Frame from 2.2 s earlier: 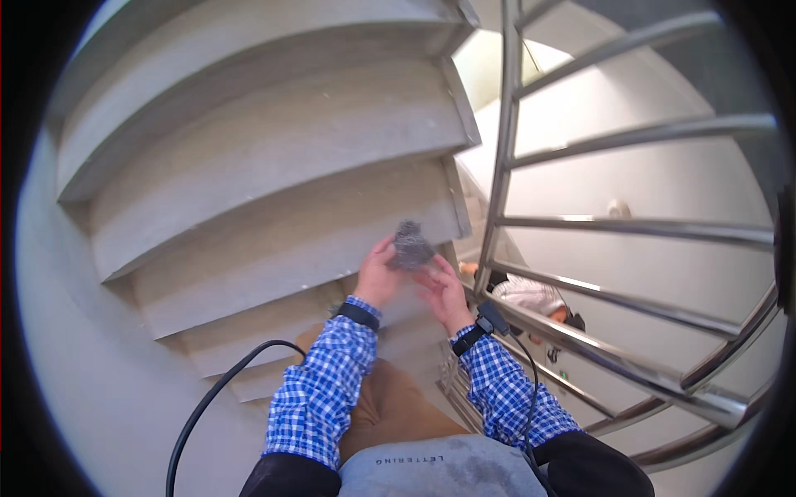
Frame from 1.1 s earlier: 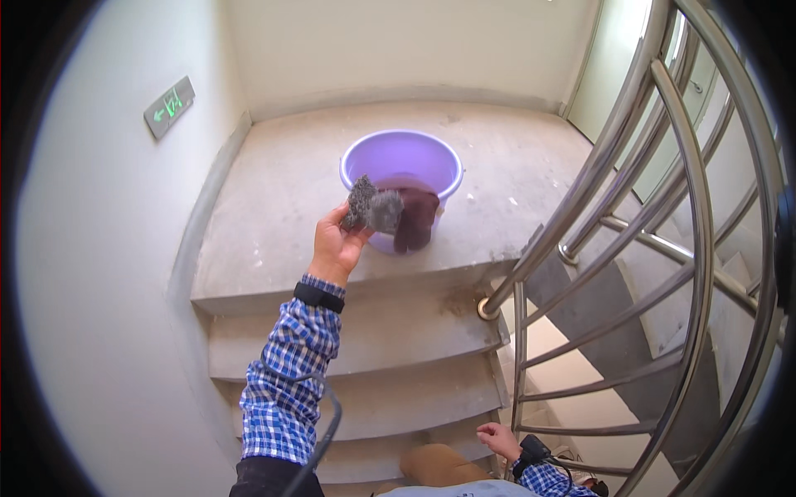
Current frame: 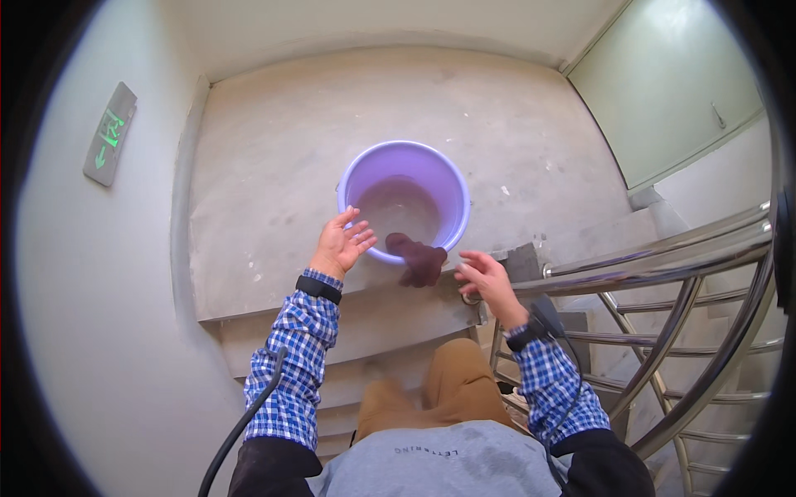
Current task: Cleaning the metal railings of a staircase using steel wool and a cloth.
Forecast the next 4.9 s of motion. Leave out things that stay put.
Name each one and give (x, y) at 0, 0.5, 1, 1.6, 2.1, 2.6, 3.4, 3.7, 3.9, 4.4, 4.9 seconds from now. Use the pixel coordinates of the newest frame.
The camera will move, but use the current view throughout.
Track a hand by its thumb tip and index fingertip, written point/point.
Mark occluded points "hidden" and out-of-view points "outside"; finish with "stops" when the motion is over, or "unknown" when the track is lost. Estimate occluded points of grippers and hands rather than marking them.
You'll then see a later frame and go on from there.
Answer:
dark brown cloth: (419, 260) (419, 260) (415, 268) (408, 176) (422, 214) (426, 228) (410, 219) (411, 231) (411, 240) (411, 261) hidden
left hand: (348, 208)/(359, 212) (389, 245)/(384, 244) (396, 233)/(385, 231) (385, 201)/(406, 219) (416, 207)/(430, 207) (426, 230)/(436, 226) (394, 204)/(399, 213) (436, 234)/(429, 239) (440, 270)/(439, 272) (384, 239)/(393, 249) (430, 193)/(436, 208)
right hand: (462, 264)/(459, 255) (408, 243)/(410, 245) (391, 272)/(387, 264) (419, 175)/(427, 149) (440, 195)/(421, 200) (426, 200)/(417, 197) (436, 191)/(424, 205) (416, 221)/(410, 228) (414, 269)/(402, 262) (386, 234)/(388, 240) (403, 262)/(406, 254)

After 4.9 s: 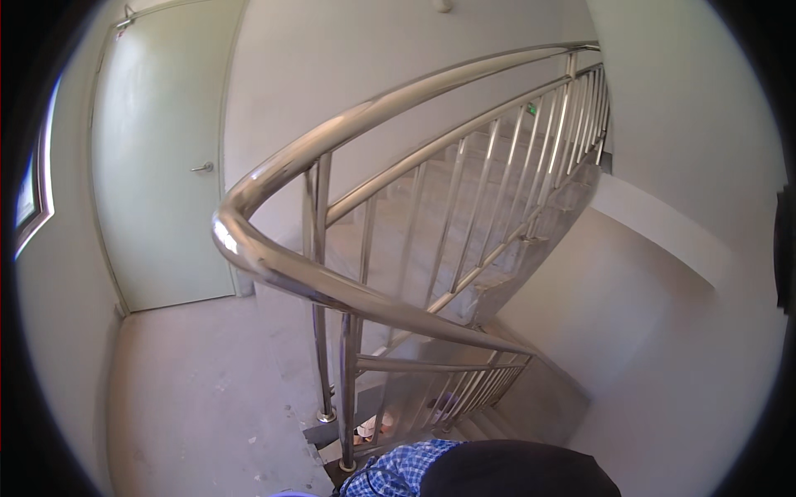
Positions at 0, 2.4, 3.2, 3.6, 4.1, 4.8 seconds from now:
gray steel wool scrubber: hidden hidden (345, 479) (394, 449) (350, 448) (364, 417)
right hand: outside outside (348, 482)/(342, 475) (382, 452)/(379, 442) (356, 447)/(353, 429) (356, 421)/(366, 405)

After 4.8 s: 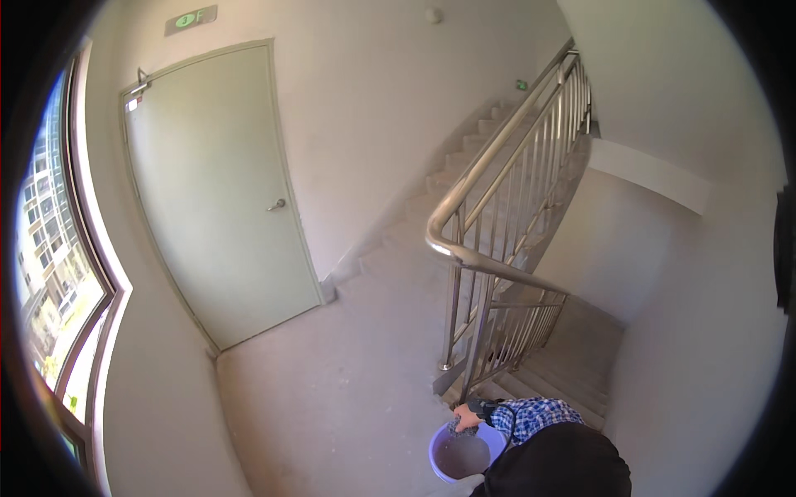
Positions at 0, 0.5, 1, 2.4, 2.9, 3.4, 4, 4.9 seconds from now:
gray steel wool scrubber: (461, 425) (449, 377) (436, 328) (493, 176) (577, 68) (593, 65) (562, 63) (547, 60)
dark brown cloth: hidden hidden hidden hidden (444, 155) (525, 107) (537, 117) (537, 116)
right hand: (459, 429)/(459, 417) (486, 420)/(495, 417) (432, 328)/(443, 326) (493, 174)/(499, 177) (575, 63)/(582, 65) (592, 58)/(595, 61) (564, 54)/(561, 60) (544, 55)/(552, 59)

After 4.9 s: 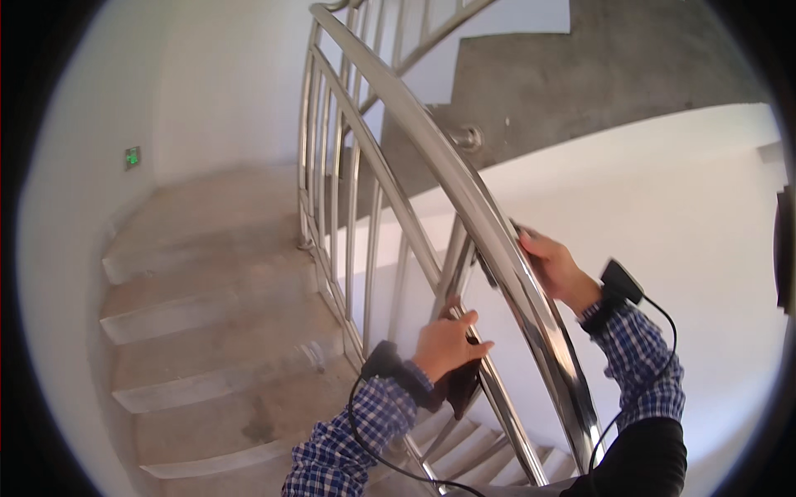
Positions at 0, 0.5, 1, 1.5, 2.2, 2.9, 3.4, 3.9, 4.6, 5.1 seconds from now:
gray steel wool scrubber: (512, 239) (503, 213) (533, 308) (475, 216) (527, 259) (586, 327) (587, 325) (584, 323) (581, 331) (587, 326)
dark brown cloth: (458, 376) (451, 381) (434, 394) (474, 374) (440, 366) (388, 348) (409, 190) (422, 212) (470, 182) (536, 271)
left hand: (488, 344)/(470, 320) (485, 344)/(467, 323) (456, 348)/(449, 329) (455, 338)/(446, 324) (437, 321)/(423, 310) (388, 342)/(377, 342) (390, 171)/(416, 170) (436, 199)/(432, 191) (474, 174)/(470, 172) (555, 296)/(544, 280)
right hand: (524, 229)/(494, 222) (489, 221)/(478, 217) (551, 314)/(516, 302) (480, 226)/(459, 205) (528, 282)/(518, 255) (584, 327)/(578, 323) (585, 323)/(581, 322) (583, 323)/(582, 318) (582, 332)/(581, 329) (586, 322)/(585, 321)

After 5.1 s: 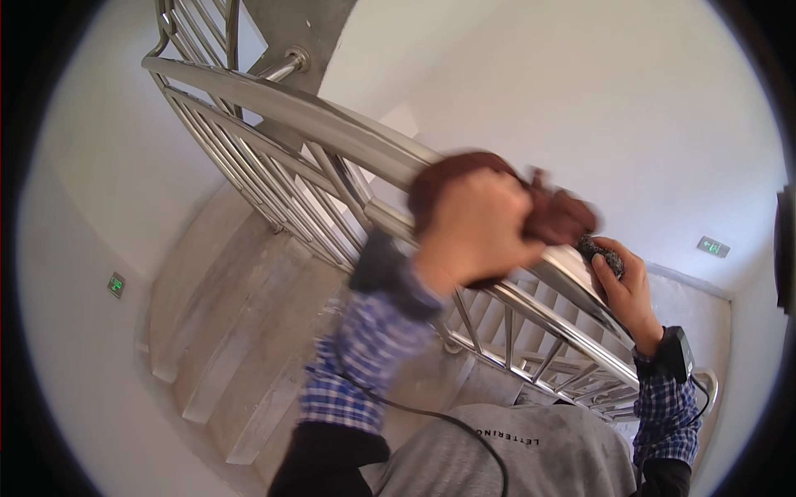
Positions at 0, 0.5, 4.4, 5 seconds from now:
gray steel wool scrubber: (601, 257) (598, 266) (650, 449) outside
dark brown cloth: (491, 205) (311, 187) (573, 317) (638, 327)
left hand: (537, 240)/(510, 214) (284, 159)/(307, 140) (581, 306)/(594, 304) (643, 338)/(640, 330)
right hand: (597, 255)/(595, 246) (603, 274)/(602, 254) (660, 455)/(658, 450) outside

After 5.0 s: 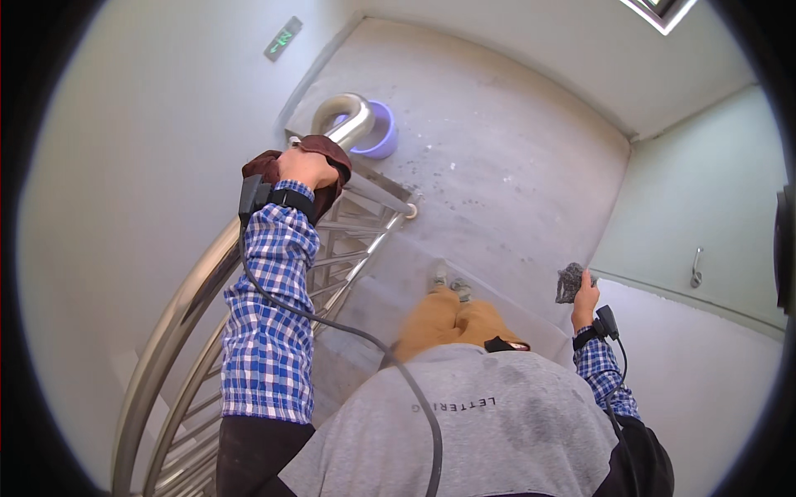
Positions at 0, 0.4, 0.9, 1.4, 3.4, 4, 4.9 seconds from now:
gray steel wool scrubber: (571, 283) (578, 322) (593, 298) (622, 226) hidden (341, 77) (319, 102)
dark brown cloth: (302, 174) (355, 135) (354, 142) (307, 135) (397, 250) (406, 256) (428, 257)
left hand: (325, 170)/(314, 165) (364, 133)/(354, 128) (365, 126)/(350, 127) (322, 127)/(314, 126) (372, 246)/(371, 258) (392, 254)/(390, 268) (414, 257)/(419, 274)
right hand: (586, 271)/(576, 276) (596, 306)/(587, 312) (613, 289)/(602, 291) (634, 207)/(623, 214) (413, 43)/(410, 44) (335, 80)/(341, 79) (314, 107)/(318, 105)

